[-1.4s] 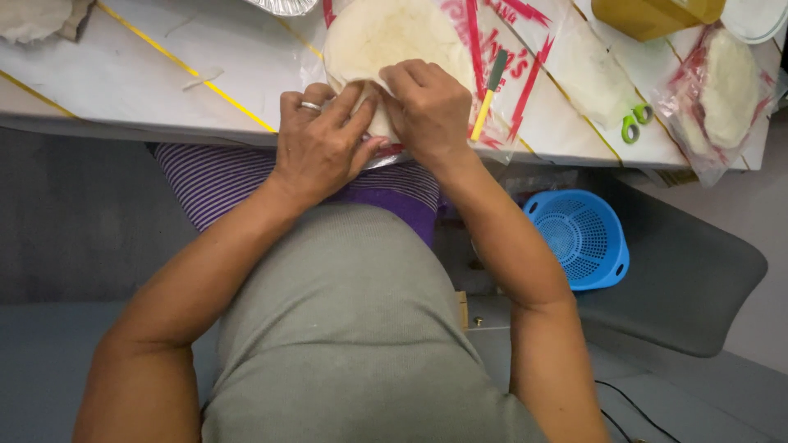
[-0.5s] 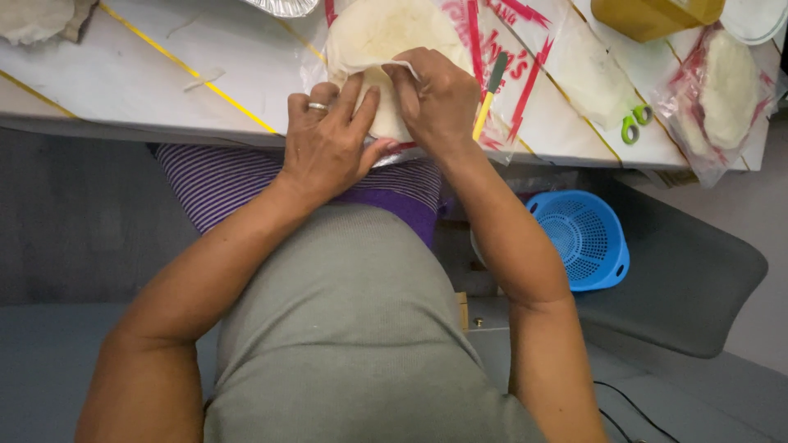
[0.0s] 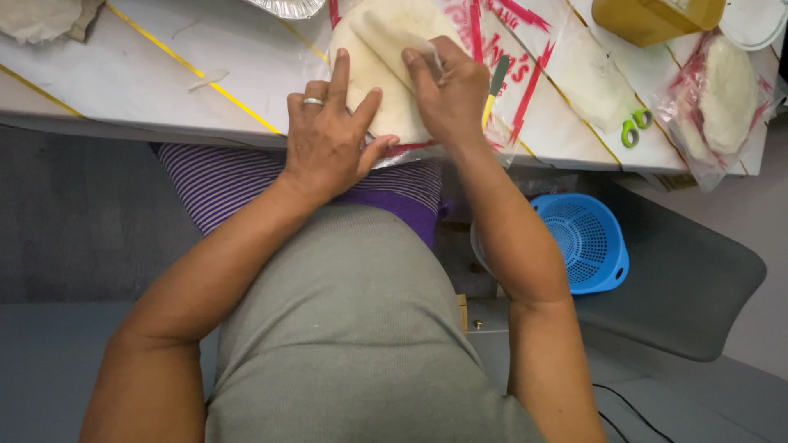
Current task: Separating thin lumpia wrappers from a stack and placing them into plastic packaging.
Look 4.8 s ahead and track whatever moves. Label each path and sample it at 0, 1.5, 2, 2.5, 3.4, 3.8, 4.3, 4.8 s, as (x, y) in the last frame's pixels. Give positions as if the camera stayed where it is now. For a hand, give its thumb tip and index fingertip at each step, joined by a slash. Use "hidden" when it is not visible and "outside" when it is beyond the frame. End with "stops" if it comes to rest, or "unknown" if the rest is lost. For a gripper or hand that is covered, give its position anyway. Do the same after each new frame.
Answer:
yellow-handled spatula knife: (491, 95) (491, 95) (491, 95) (491, 95) hidden hidden (311, 55) (353, 74)
thin round lumpia wrapper: (404, 43) (411, 48) (415, 55) (410, 53) (417, 61) (414, 56) (425, 54) (426, 52)
stack of lumpia wrappers on red-printed plastic: (392, 74) (406, 86) (405, 85) (410, 81) stops
left hand: (394, 139)/(375, 93) (407, 134)/(378, 94) (406, 133)/(389, 80) (492, 117)/(501, 72) (502, 75)/(518, 72) (530, 64)/(544, 58) (295, 68)/(304, 50) (357, 79)/(336, 77)
right hand: (408, 51)/(417, 70) (410, 99)/(416, 67) (429, 80)/(428, 72) (419, 123)/(424, 114) (417, 110)/(420, 106) (431, 98)/(432, 95) (445, 73)/(441, 66) (449, 76)/(450, 69)

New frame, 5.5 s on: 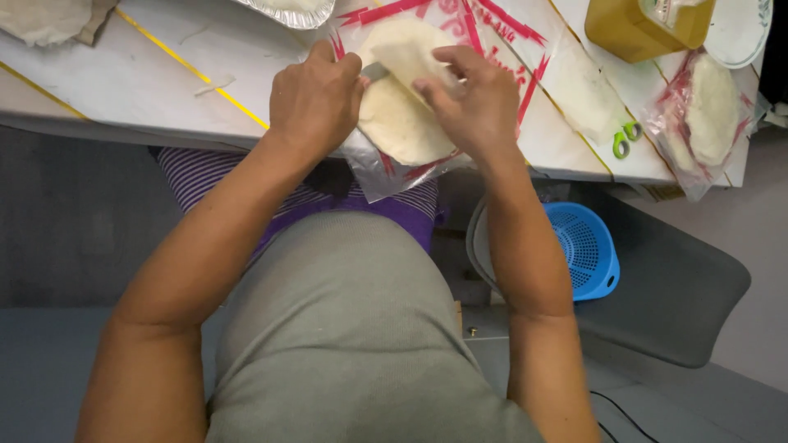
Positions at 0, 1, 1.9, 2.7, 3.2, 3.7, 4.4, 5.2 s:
thin round lumpia wrapper: (416, 64) (428, 66) (429, 65) (429, 62) (443, 71) (446, 71) (455, 78) (476, 82)
right hand: (415, 82)/(433, 55) (436, 63)/(441, 71) (440, 74)/(445, 79) (442, 80)/(450, 80) (468, 69)/(472, 77) (464, 63)/(475, 58) (469, 64)/(490, 92) (495, 81)/(502, 73)

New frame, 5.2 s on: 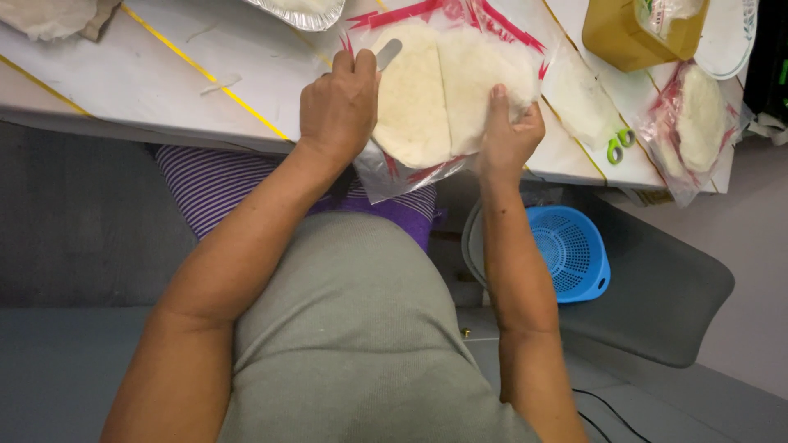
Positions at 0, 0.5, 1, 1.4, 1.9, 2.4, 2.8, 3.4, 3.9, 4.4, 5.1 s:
yellow-handled spatula knife: (376, 68) (392, 68) (395, 68) (408, 58) (407, 58) (403, 51) stops
thin round lumpia wrapper: (480, 86) (473, 78) (477, 79) (472, 79) (474, 87) (482, 99) (485, 102) (489, 112) (491, 119) (494, 122) (496, 128)
left hand: (375, 76)/(361, 76) (391, 75)/(378, 72) (395, 77)/(380, 72) (375, 72)/(388, 66) (388, 62)/(393, 55) (403, 73)/(403, 75) (396, 80)/(404, 75) stops
right hand: (500, 85)/(506, 78) (492, 70)/(510, 50) (471, 62)/(484, 60) (475, 97)/(473, 50) (428, 61)/(460, 24) (458, 57)/(478, 53) (476, 62)/(493, 75) (497, 74)/(530, 97) (506, 83)/(503, 81) (510, 88)/(509, 87) (517, 95)/(521, 117)

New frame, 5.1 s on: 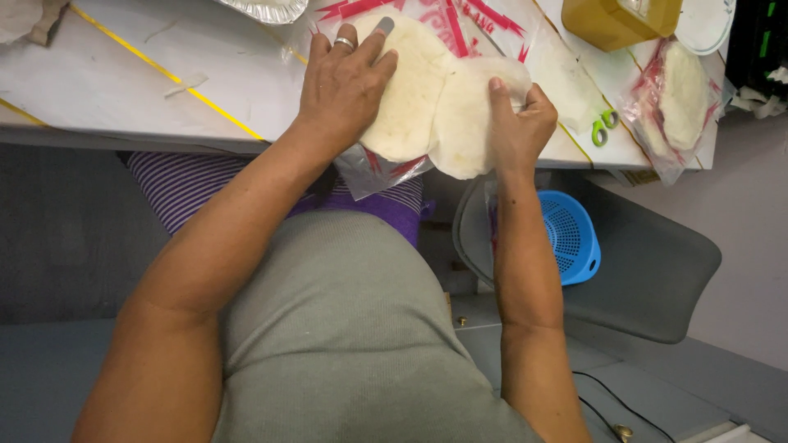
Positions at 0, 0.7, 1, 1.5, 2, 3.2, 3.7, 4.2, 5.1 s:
thin round lumpia wrapper: (477, 116) (480, 122) (481, 124) (482, 127) (483, 128) (486, 131) (540, 137) (524, 122) (416, 100)
left hand: (370, 65)/(375, 65) (369, 65)/(377, 63) (367, 68)/(377, 64) (370, 66)/(377, 63) (372, 64)/(377, 63) (431, 125)/(434, 94) (431, 126)/(432, 97) (416, 108)/(419, 70) (385, 100)/(366, 91)
right hand: (496, 81)/(501, 103) (504, 90)/(504, 93) (506, 93)/(504, 94) (509, 97)/(512, 92) (515, 100)/(515, 101) (491, 126)/(503, 114) (548, 129)/(565, 126) (535, 117)/(544, 98) (436, 96)/(448, 77)

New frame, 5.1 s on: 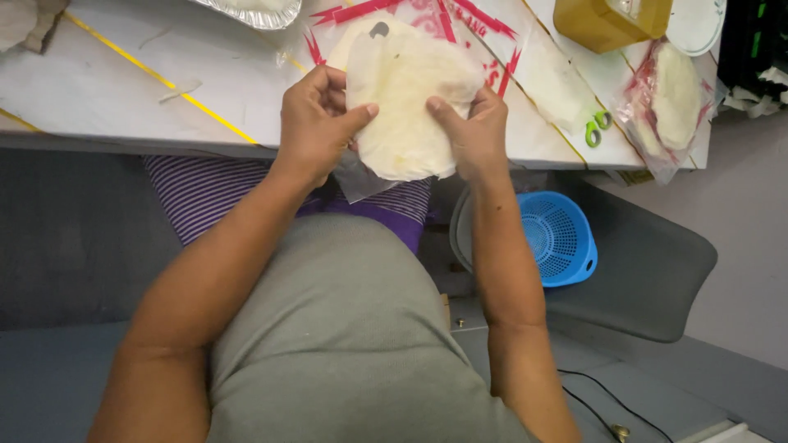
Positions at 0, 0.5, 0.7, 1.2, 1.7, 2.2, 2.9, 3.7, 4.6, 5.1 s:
thin round lumpia wrapper: (408, 105) (409, 104) (398, 96) (390, 99) (398, 89) (384, 94) (382, 94) (397, 89) stops
left hand: (376, 105)/(358, 96) (365, 99)/(352, 97) (367, 94)/(350, 85) (377, 122)/(377, 94) (369, 129)/(362, 89) (349, 133)/(341, 85) (351, 126)/(332, 87) (375, 123)/(365, 96) (364, 120)/(361, 93) (370, 131)/(363, 94)
right hand: (427, 100)/(439, 82) (438, 102)/(444, 97) (430, 95)/(462, 59) (397, 115)/(385, 105) (374, 149)/(385, 113) (366, 162)/(382, 123) (352, 156)/(378, 123) (376, 131)/(387, 111) (367, 126)/(376, 114) (378, 118)/(378, 107)

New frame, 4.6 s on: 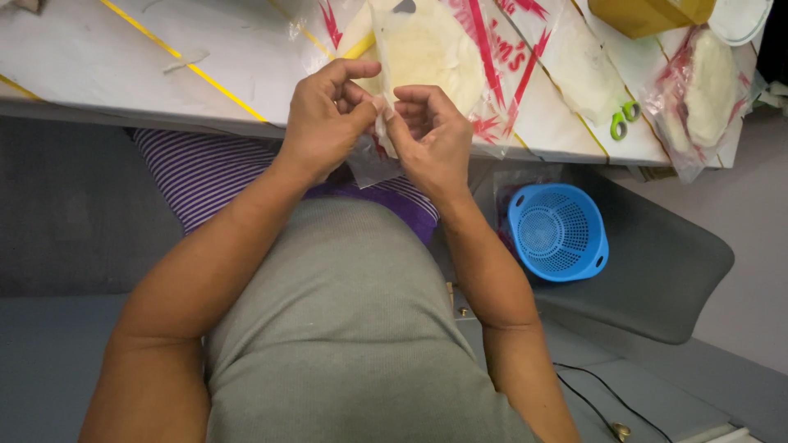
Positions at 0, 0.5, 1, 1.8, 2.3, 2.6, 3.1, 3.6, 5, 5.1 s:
left hand: (380, 102)/(379, 72) (387, 113)/(381, 73) (385, 106)/(373, 65) (379, 112)/(370, 68) (384, 102)/(373, 67) (389, 102)/(384, 74) (395, 106)/(385, 115) (392, 109)/(380, 118) (385, 117)/(374, 124) (385, 116)/(373, 124)
right hand: (384, 108)/(394, 96) (396, 100)/(397, 88) (391, 130)/(407, 107) (415, 112)/(423, 102) (386, 108)/(385, 111) (410, 101)/(407, 110) (411, 110)/(403, 111) (414, 105)/(408, 106) (400, 93)/(402, 104) (401, 93)/(401, 104)

